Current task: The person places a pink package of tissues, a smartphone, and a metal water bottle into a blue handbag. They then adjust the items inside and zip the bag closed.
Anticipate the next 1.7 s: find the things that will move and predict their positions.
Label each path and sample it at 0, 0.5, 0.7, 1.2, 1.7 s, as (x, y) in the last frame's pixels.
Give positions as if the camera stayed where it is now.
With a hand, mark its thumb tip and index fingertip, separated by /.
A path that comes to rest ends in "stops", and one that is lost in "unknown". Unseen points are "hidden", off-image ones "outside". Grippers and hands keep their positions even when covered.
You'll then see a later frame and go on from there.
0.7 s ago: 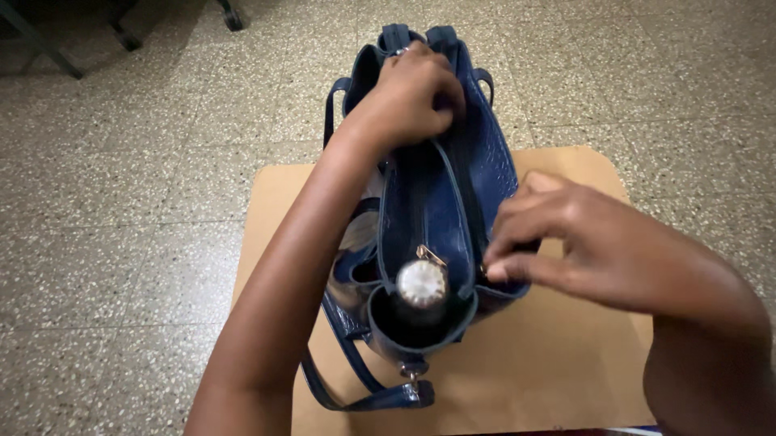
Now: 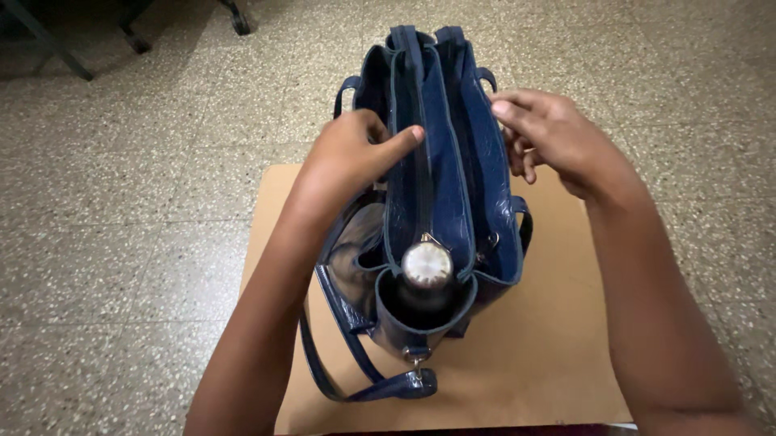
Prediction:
left hand: (419, 134)/(383, 159) (388, 105)/(367, 132) (413, 110)/(390, 136) (402, 138)/(376, 157) (409, 127)/(409, 149)
right hand: (496, 113)/(495, 117) (487, 101)/(468, 76) (486, 100)/(478, 67) (502, 121)/(497, 95) (470, 120)/(462, 91)

